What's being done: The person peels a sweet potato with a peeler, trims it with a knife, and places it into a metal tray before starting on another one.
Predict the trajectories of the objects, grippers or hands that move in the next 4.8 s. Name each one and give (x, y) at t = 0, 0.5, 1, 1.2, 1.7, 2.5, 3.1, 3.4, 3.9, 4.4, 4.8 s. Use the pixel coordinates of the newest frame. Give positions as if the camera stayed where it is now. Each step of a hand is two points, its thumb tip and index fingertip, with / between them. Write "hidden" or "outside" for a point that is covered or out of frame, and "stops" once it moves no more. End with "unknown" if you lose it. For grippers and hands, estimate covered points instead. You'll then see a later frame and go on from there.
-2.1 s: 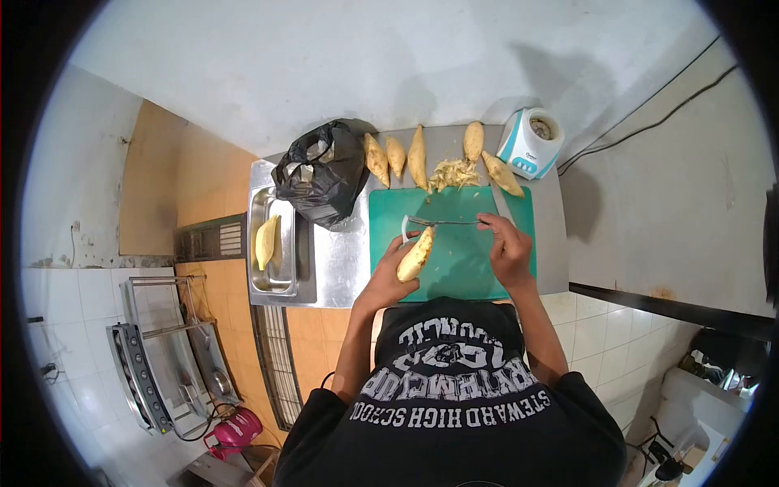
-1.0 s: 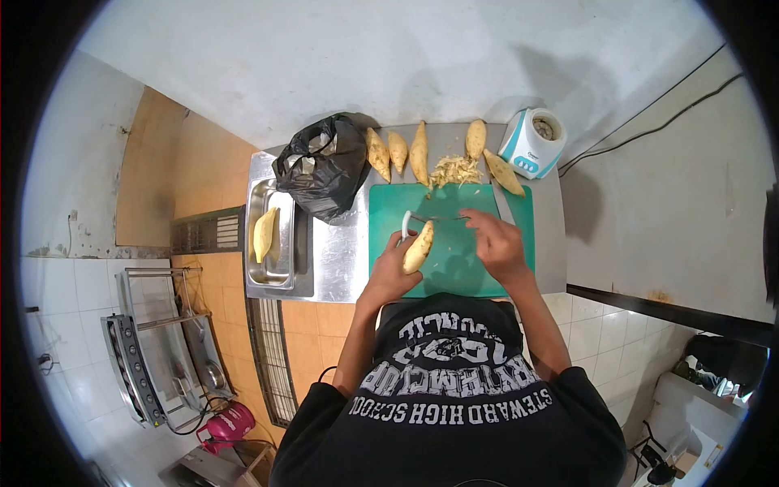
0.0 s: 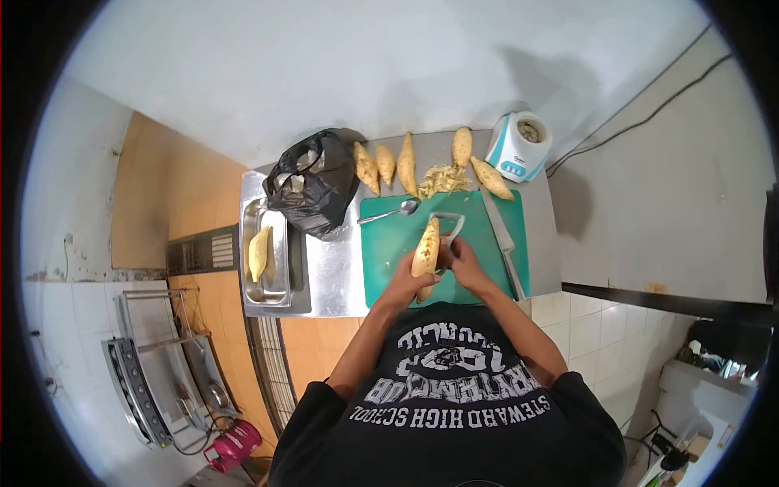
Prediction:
partly peeled sweet potato: (425, 254) (402, 251) (399, 241) (395, 239) (399, 240) (383, 237) (382, 238) (388, 241) (378, 240) (385, 240) (383, 235)
white Y-shaped peeler: (449, 228) (445, 226) (409, 223) (408, 234) (407, 226) (395, 236) (395, 241) (396, 226) (388, 240) (397, 249) (396, 251)
left hand: (438, 278)/(441, 243) (406, 253)/(405, 225) (400, 243)/(402, 229) (396, 242)/(399, 228) (399, 245)/(398, 226) (374, 244)/(387, 227) (375, 245)/(387, 230) (377, 247)/(388, 232) (367, 249)/(380, 231) (373, 247)/(390, 233) (367, 240)/(390, 229)
right hand: (438, 243)/(433, 236) (444, 239)/(440, 211) (419, 235)/(411, 208) (416, 247)/(408, 221) (418, 234)/(411, 215) (409, 242)/(399, 221) (411, 248)/(402, 227) (410, 241)/(400, 221) (402, 246)/(390, 224) (413, 262)/(401, 237) (411, 262)/(399, 237)

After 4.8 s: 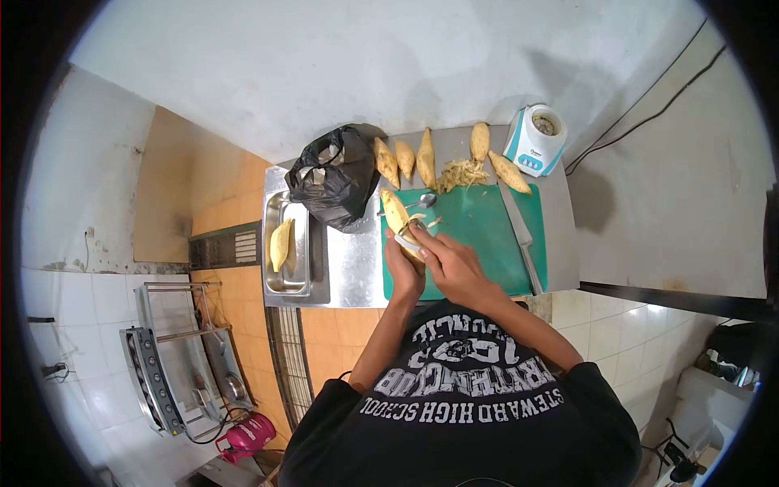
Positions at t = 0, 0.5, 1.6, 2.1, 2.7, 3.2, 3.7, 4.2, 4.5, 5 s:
partly peeled sweet potato: (400, 224) (374, 227) (353, 219) (392, 218) (368, 213) (369, 210) (382, 213) (372, 206) (375, 207) (383, 207)
white Y-shaped peeler: (411, 237) (413, 223) (417, 257) (396, 206) (417, 228) (410, 247) (397, 220) (410, 219) (403, 229) (398, 215)
left hand: (384, 229)/(407, 219) (353, 222)/(372, 205) (330, 224)/(350, 208) (375, 217)/(395, 199) (345, 212)/(366, 199) (348, 211)/(365, 199) (363, 211)/(381, 196) (352, 208)/(368, 194) (354, 207)/(373, 192) (366, 207)/(388, 192)
right hand: (426, 249)/(415, 224) (429, 236)/(419, 210) (431, 269)/(417, 248) (406, 219)/(395, 195) (430, 244)/(418, 220) (423, 258)/(411, 238) (409, 232)/(396, 210) (424, 230)/(414, 210) (417, 238)/(406, 221) (410, 229)/(398, 207)

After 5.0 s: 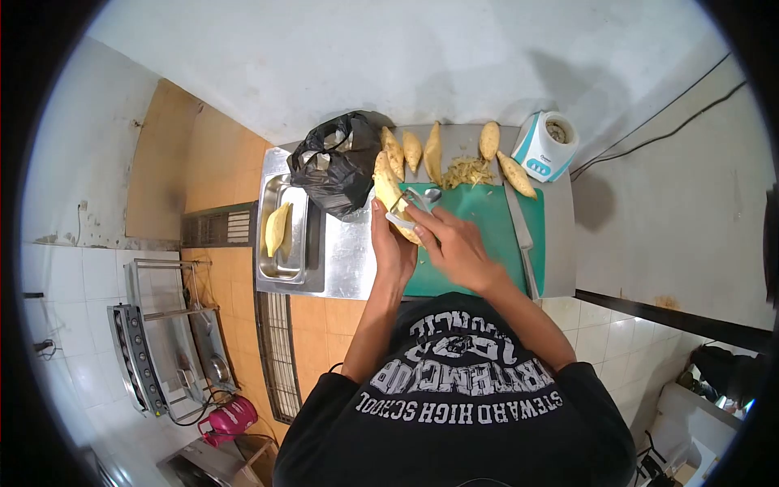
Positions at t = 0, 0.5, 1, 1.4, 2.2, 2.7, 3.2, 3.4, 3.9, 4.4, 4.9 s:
partly peeled sweet potato: (391, 200) (357, 193) (384, 221) (409, 225) (409, 216) (402, 214) (395, 218) (382, 218) (388, 221) (410, 232) (401, 221)
white Y-shaped peeler: (407, 211) (430, 234) (474, 232) (468, 233) (421, 219) (416, 217) (431, 253) (436, 249) (420, 246) (411, 204) (430, 251)
left hand: (373, 198)/(396, 185) (330, 192)/(353, 177) (364, 211)/(382, 204) (407, 213)/(413, 209) (391, 207)/(411, 195) (382, 208)/(404, 193) (372, 214)/(396, 200) (360, 211)/(377, 196) (366, 214)/(387, 201) (385, 213)/(408, 198) (377, 211)/(404, 210)
right hand: (419, 226)/(408, 202) (442, 251)/(434, 228) (476, 234)/(476, 234) (482, 226)/(461, 220) (433, 232)/(423, 210) (430, 230)/(417, 206) (441, 269)/(429, 248) (448, 267)/(435, 247) (432, 260)/(418, 239) (427, 221)/(414, 197) (443, 267)/(432, 246)

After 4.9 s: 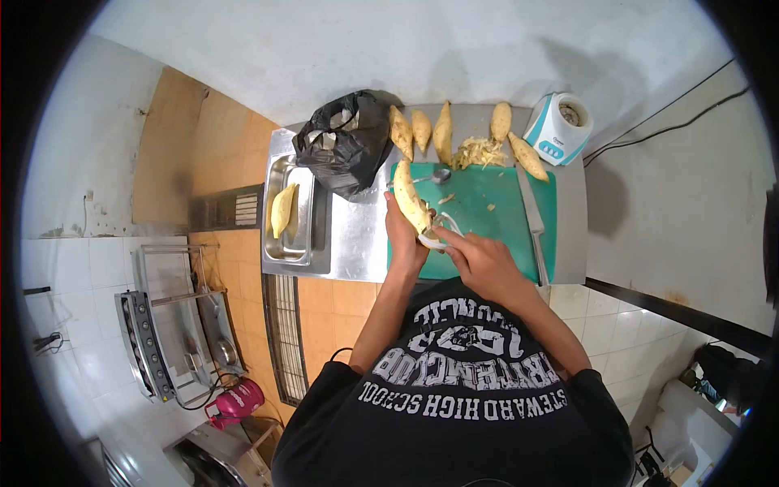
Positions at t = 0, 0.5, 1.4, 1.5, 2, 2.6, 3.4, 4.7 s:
partly peeled sweet potato: (409, 201) (417, 209) (424, 210) (427, 210) (403, 196) (414, 203) (396, 196) (392, 186)
white Y-shaped peeler: (438, 233) (430, 188) (424, 185) (425, 188) (434, 218) (417, 179) (442, 227) (435, 233)
left hand: (384, 191)/(412, 189) (388, 192)/(416, 183) (401, 191)/(417, 183) (404, 192)/(420, 185) (378, 188)/(402, 179) (397, 191)/(416, 181) (372, 184)/(393, 180) (373, 180)/(382, 168)
right hand: (452, 249)/(441, 227) (446, 205)/(434, 182) (436, 203)/(425, 179) (438, 205)/(428, 180) (445, 230)/(432, 207) (428, 195)/(419, 174) (454, 244)/(442, 225) (447, 251)/(437, 234)

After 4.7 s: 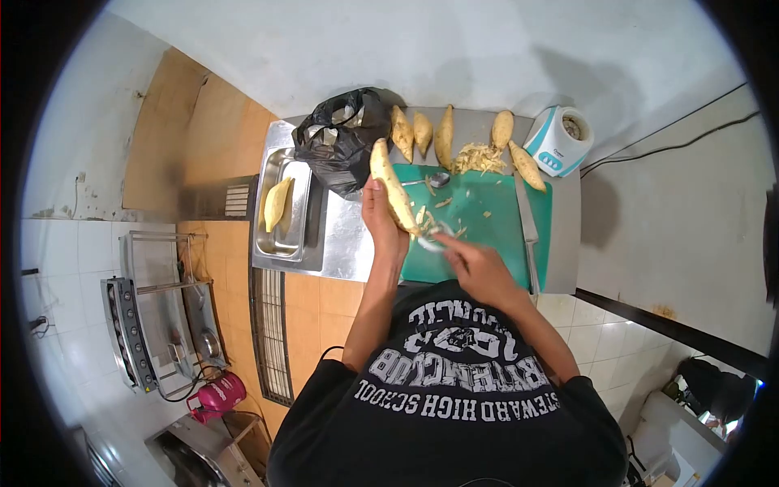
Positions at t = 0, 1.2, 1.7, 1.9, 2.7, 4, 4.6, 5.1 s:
partly peeled sweet potato: (393, 187) (400, 193) (396, 189) (399, 189) (419, 203) (421, 199) (407, 196) (396, 190)
white Y-shaped peeler: (435, 237) (432, 221) (437, 233) (425, 207) (422, 178) (431, 193) (442, 217) (435, 238)
left hand: (375, 180)/(385, 168) (379, 182)/(388, 169) (371, 181)/(395, 174) (373, 182)/(400, 173) (400, 185)/(423, 175) (400, 184)/(420, 175) (380, 181)/(398, 176) (374, 181)/(394, 171)
right hand: (446, 255)/(436, 239) (444, 239)/(432, 216) (452, 249)/(439, 225) (443, 224)/(429, 199) (436, 190)/(426, 169) (447, 211)/(436, 187) (456, 236)/(444, 212) (445, 250)/(433, 229)

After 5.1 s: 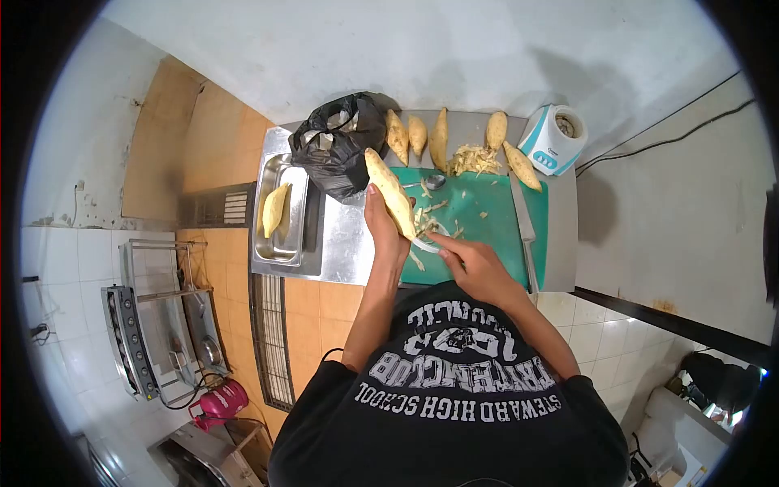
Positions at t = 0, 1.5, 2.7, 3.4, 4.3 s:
partly peeled sweet potato: (392, 192) (386, 196) (393, 190) (375, 192) (390, 187)
white Y-shaped peeler: (431, 239) (420, 238) (423, 212) (421, 236) (432, 208)
left hand: (369, 184)/(389, 174) (359, 188)/(384, 177) (364, 181)/(388, 169) (346, 184)/(366, 169) (364, 180)/(385, 166)
right hand: (441, 250)/(429, 230) (434, 250)/(423, 229) (438, 228)/(426, 207) (437, 244)/(424, 226) (446, 220)/(434, 196)

